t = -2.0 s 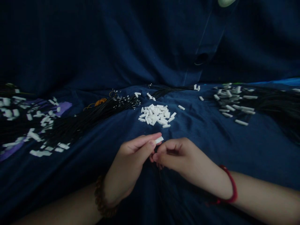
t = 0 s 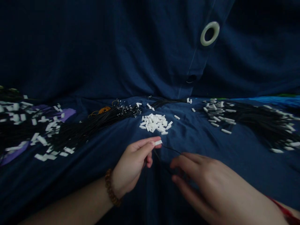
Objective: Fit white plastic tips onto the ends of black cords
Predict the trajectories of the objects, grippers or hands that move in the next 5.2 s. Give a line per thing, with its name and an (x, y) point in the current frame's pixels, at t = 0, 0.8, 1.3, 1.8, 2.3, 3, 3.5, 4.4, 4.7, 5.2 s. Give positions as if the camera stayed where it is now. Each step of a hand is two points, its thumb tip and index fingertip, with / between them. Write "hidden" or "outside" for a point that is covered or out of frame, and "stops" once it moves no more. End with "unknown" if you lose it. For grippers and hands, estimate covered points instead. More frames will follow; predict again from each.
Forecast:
white plastic tip: (158, 143) (160, 144) (162, 146) (155, 143) (152, 143) (148, 143) (149, 144) (150, 146) stops
bunch of black cords with a white end: (164, 166) (161, 169) (160, 172) (163, 166) (166, 160) (155, 167) (156, 166) stops
left hand: (155, 142)/(160, 138) (156, 143)/(161, 140) (158, 144)/(163, 142) (152, 142)/(157, 140) (151, 143)/(155, 141) (148, 143)/(151, 140) (148, 146)/(150, 141) (149, 147)/(152, 143) stops
right hand: (178, 184)/(177, 187) (177, 190)/(174, 196) (164, 167)/(160, 173) unknown

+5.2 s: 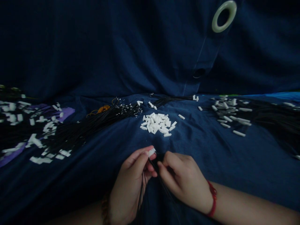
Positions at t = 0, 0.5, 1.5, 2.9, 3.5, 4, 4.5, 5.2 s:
white plastic tip: (151, 152) (154, 152) (158, 149) (159, 154) stops
bunch of black cords with a white end: (158, 177) (160, 179) (160, 180) (165, 183) stops
left hand: (151, 153)/(154, 148) (152, 152)/(156, 149) (153, 148)/(159, 144) (156, 152)/(162, 151) (156, 155)/(161, 153) stops
right hand: (161, 165)/(166, 173) (161, 161)/(162, 169) (196, 171)/(181, 141) (238, 169)/(213, 172) (170, 167)/(177, 182) (169, 170)/(176, 184) (169, 168)/(175, 182) (167, 169)/(173, 183)

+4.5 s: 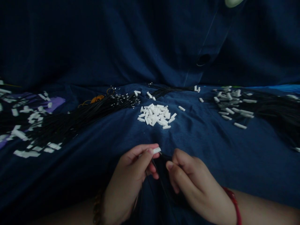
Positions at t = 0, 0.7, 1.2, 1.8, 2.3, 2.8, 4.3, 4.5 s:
white plastic tip: (157, 150) (156, 150) (156, 150) (159, 151) (159, 148) (154, 140) (155, 145) (154, 146)
bunch of black cords with a white end: (161, 179) (161, 179) (161, 179) (163, 182) (163, 180) (165, 158) (162, 170) (160, 173)
left hand: (154, 149)/(159, 146) (154, 149)/(159, 147) (155, 148)/(159, 146) (157, 152)/(161, 148) (155, 148)/(160, 144) (150, 140)/(155, 136) (151, 143)/(157, 140) (151, 145)/(156, 142)
right hand: (169, 161)/(174, 176) (166, 163)/(172, 177) (168, 162)/(172, 176) (164, 160)/(165, 174) (170, 166)/(171, 168) (181, 146)/(175, 133) unknown

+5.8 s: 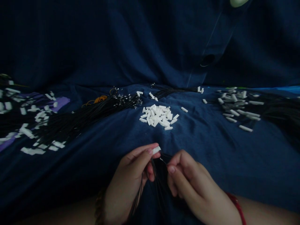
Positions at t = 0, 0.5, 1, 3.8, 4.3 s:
bunch of black cords with a white end: (157, 178) (162, 179) (164, 179) (159, 177) (158, 174)
left hand: (153, 150)/(158, 146) (154, 150)/(159, 147) (156, 150)/(160, 147) (153, 142)/(158, 141) (153, 144)/(158, 143)
right hand: (171, 166)/(170, 173) (168, 161)/(171, 166) (167, 161)/(169, 168) (218, 182)/(206, 191) (170, 162)/(170, 170)

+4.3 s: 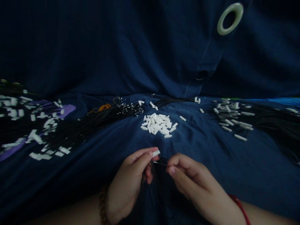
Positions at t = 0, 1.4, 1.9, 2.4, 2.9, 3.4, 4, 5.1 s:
white plastic tip: (156, 153) (158, 155) (159, 156) (160, 156) (159, 157) (162, 160) (165, 161) (170, 159)
bunch of black cords with a white end: (158, 180) (159, 184) (160, 184) (161, 184) (160, 185) (161, 191) (168, 195) (177, 185)
left hand: (155, 152)/(159, 150) (156, 153)/(160, 152) (156, 154)/(159, 153) (157, 157)/(159, 153) (156, 157)/(159, 154) (161, 162)/(164, 160) (162, 161)/(164, 157) (166, 169)/(169, 168)
right hand: (170, 168)/(170, 176) (170, 168)/(173, 181) (170, 167)/(172, 179) (166, 168)/(167, 180) (166, 169)/(168, 181) (166, 169)/(168, 182) (171, 168)/(170, 161) (173, 160)/(171, 166)

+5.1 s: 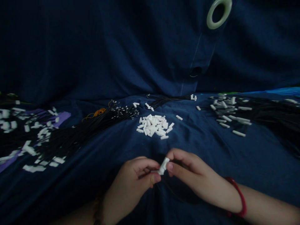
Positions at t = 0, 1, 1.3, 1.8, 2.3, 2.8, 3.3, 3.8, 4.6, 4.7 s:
white plastic tip: (165, 164) (165, 170) (165, 171) (166, 172) (171, 152) hidden (201, 96) (202, 120) (173, 131) (168, 133)
bunch of black cords with a white end: (172, 191) (172, 197) (173, 197) (173, 199) (165, 192) hidden (194, 139) (223, 170) (186, 164) (184, 169)
left hand: (161, 174)/(165, 173) (164, 173)/(166, 172) (165, 172)/(169, 175) (166, 173)/(171, 179) (160, 165)/(162, 159) unknown
right hand: (167, 164)/(166, 171) (167, 173)/(169, 182) (165, 173)/(167, 185) (166, 174)/(172, 188) (174, 155)/(181, 169) unknown

